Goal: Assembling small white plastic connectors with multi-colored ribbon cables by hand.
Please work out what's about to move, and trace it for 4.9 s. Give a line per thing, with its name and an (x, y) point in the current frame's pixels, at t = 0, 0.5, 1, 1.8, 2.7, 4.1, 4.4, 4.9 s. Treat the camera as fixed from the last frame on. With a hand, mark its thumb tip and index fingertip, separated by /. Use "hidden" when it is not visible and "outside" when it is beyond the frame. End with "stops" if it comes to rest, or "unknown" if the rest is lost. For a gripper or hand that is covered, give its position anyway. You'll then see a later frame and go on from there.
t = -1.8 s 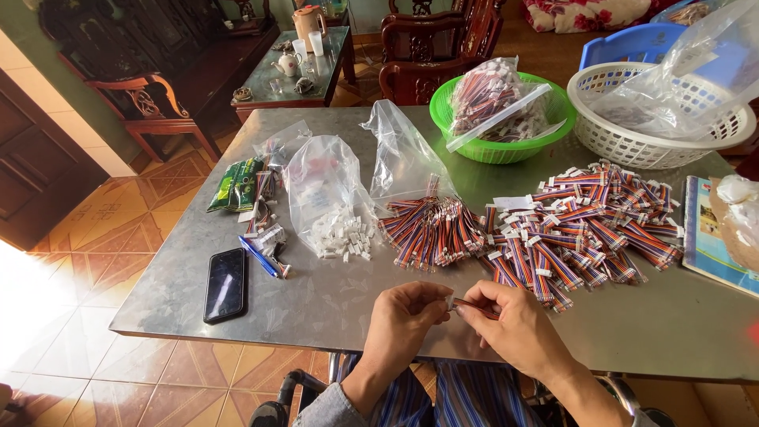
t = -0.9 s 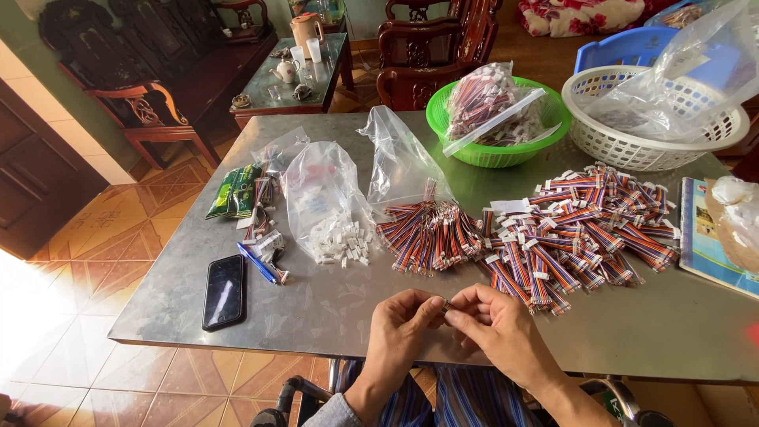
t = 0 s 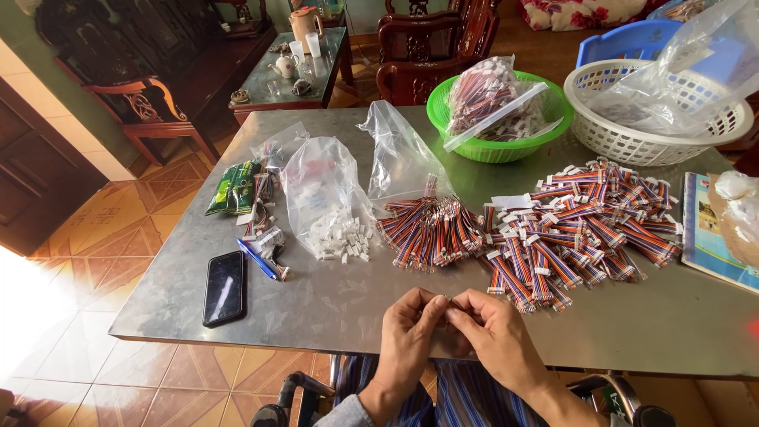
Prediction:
multi-colored ribbon cable: (467, 304) (479, 294) (512, 268) hidden hidden hidden hidden hidden
small white plastic connector: (459, 290) (465, 284) (497, 255) hidden hidden hidden hidden hidden
multi-colored ribbon cable: hidden hidden hidden (459, 277) (453, 323) (443, 306) (462, 292) (464, 295)
left hand: (444, 299)/(442, 317) (453, 291)/(451, 297) (416, 251)/(411, 269) (455, 296)/(458, 305) (454, 305)/(445, 306) (439, 296)/(431, 310) (375, 266)/(354, 264) (352, 264)/(349, 266)
right hand: (447, 310)/(447, 327) (470, 297)/(468, 313) (503, 266)/(508, 252) (450, 300)/(443, 294) (444, 308)/(447, 320) (441, 308)/(431, 313) (464, 299)/(459, 306) (464, 297)/(466, 313)

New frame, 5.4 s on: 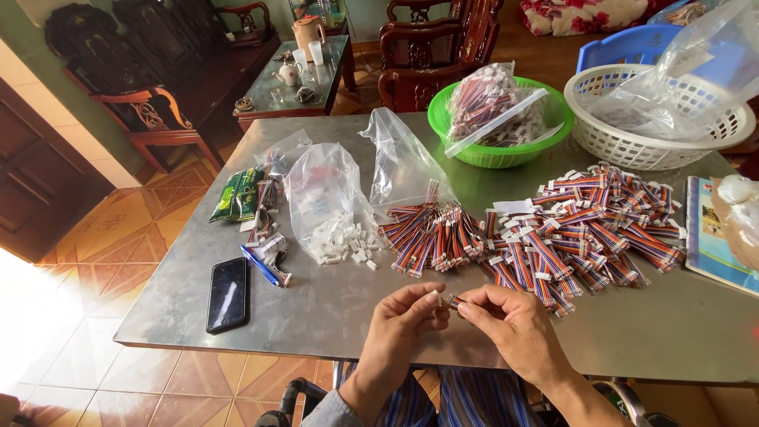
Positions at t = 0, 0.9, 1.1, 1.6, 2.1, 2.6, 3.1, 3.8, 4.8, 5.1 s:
left hand: (435, 296)/(444, 289) (441, 303)/(451, 298) (441, 303)/(453, 299) (439, 297)/(448, 294) (440, 300)/(448, 295) (450, 303)/(448, 306) (449, 300)/(451, 310) (437, 298)/(444, 288) (442, 305)/(449, 295) (443, 304)/(450, 295)
right hand: (462, 307)/(454, 314) (458, 313)/(460, 330) (457, 315)/(462, 334) (457, 313)/(454, 325) (454, 313)/(458, 331) (452, 311)/(452, 327) (455, 311)/(452, 326) (458, 308)/(456, 317) (458, 312)/(463, 327) (456, 310)/(458, 328)

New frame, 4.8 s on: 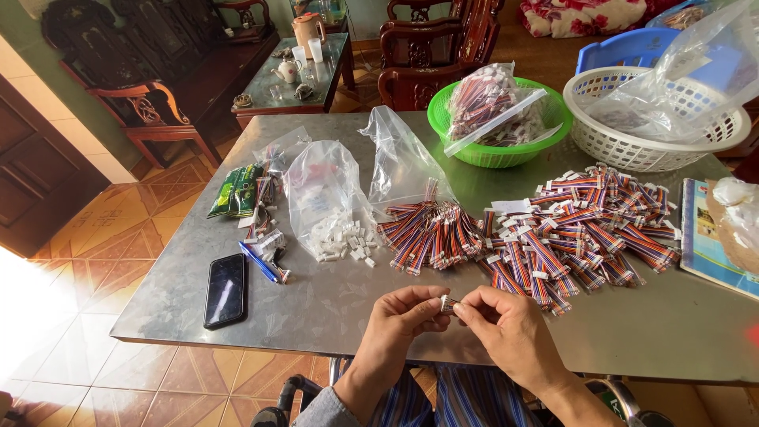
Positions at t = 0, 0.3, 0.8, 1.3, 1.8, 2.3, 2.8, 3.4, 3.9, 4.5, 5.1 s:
small white plastic connector: (444, 302) (445, 303) (446, 306) (435, 302) (425, 298) (415, 295) (415, 295) (432, 295) (446, 302) (449, 307) (453, 312)
left hand: (441, 302)/(448, 293) (441, 302)/(448, 293) (443, 306)/(451, 297) (428, 305)/(430, 300) (447, 303)/(443, 307) (440, 318)/(432, 333) (421, 309)/(419, 283) (431, 296)/(435, 301) (441, 298)/(448, 291) (445, 301)/(453, 297) (447, 314)/(455, 303)
right hand: (456, 309)/(461, 324) (454, 307)/(456, 325) (457, 311)/(463, 333) (455, 305)/(452, 315) (444, 318)/(439, 325) (437, 337)/(434, 341) (460, 316)/(457, 329) (461, 314)/(454, 317) (460, 313)/(455, 321) (460, 315)/(461, 328) (462, 318)/(461, 332)

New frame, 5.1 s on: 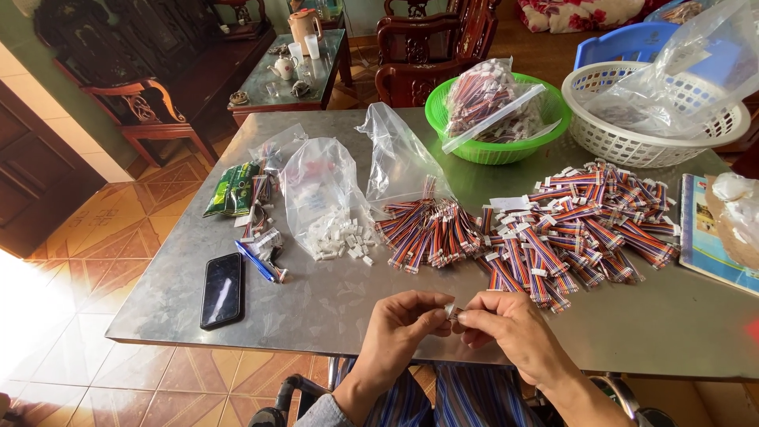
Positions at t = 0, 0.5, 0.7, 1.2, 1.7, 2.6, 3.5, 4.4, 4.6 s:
multi-colored ribbon cable: hidden hidden hidden hidden hidden hidden hidden (415, 244) (446, 272)
left hand: (444, 312)/(452, 301) (447, 317)/(452, 307) (441, 313)/(448, 306) (436, 310)/(445, 302) (438, 315)/(445, 306) (441, 303)/(445, 313) (445, 297)/(445, 314) (415, 268)/(401, 250) (444, 294)/(426, 269)
right hand: (460, 316)/(458, 331) (462, 319)/(466, 331) (456, 315)/(460, 324) (450, 312)/(457, 327) (450, 319)/(451, 331) (447, 313)/(445, 323) (449, 309)/(447, 325) (459, 288)/(457, 290) (437, 292)/(434, 304)

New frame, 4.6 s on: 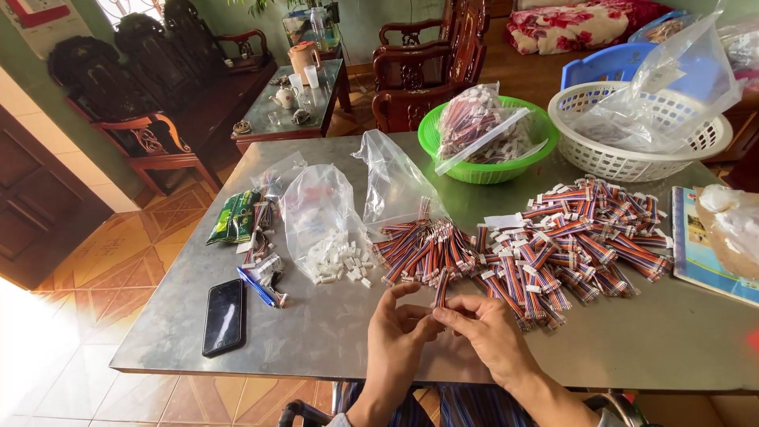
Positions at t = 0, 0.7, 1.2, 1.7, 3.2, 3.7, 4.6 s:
multi-colored ribbon cable: (440, 292) (449, 338) (452, 361) (437, 332) (451, 323) (454, 326) (455, 330)
left hand: (439, 314)/(422, 289) (448, 362)/(437, 325) (447, 333)/(439, 340) (431, 318)/(428, 332) (431, 315)/(437, 308) (435, 321)/(442, 317) (436, 329)/(443, 322)
right hand: (433, 312)/(430, 324) (443, 329)/(439, 327) (440, 340)/(437, 355) (429, 335)/(424, 342) (450, 326)/(450, 337) (451, 329)/(461, 348) (449, 332)/(453, 350)

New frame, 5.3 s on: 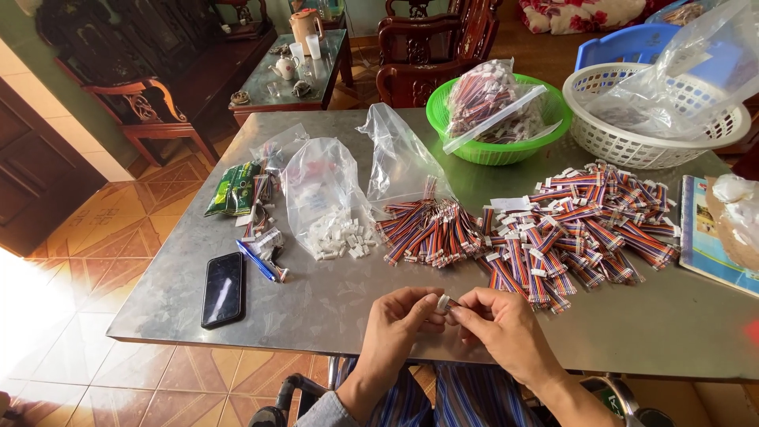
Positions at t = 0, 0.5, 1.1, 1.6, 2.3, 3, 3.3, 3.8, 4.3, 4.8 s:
multi-colored ribbon cable: hidden hidden hidden hidden (399, 240) (454, 295) (453, 320) (450, 347) (465, 353) (460, 295)
left hand: (437, 296)/(446, 294) (443, 305)/(447, 314) (436, 301)/(439, 316) (438, 303)/(437, 320) (397, 255)/(401, 253) (451, 321)/(435, 274) (450, 345)/(440, 299) (451, 318)/(446, 322) (458, 316)/(449, 322) (396, 279)/(391, 265)
right hand: (452, 311)/(454, 326) (450, 314)/(448, 324) (443, 316)/(446, 333) (443, 316)/(445, 334) (468, 287)/(467, 292) (441, 312)/(440, 316) (448, 310)/(447, 311) (437, 327)/(447, 342) (444, 327)/(456, 347) (464, 302)/(458, 309)

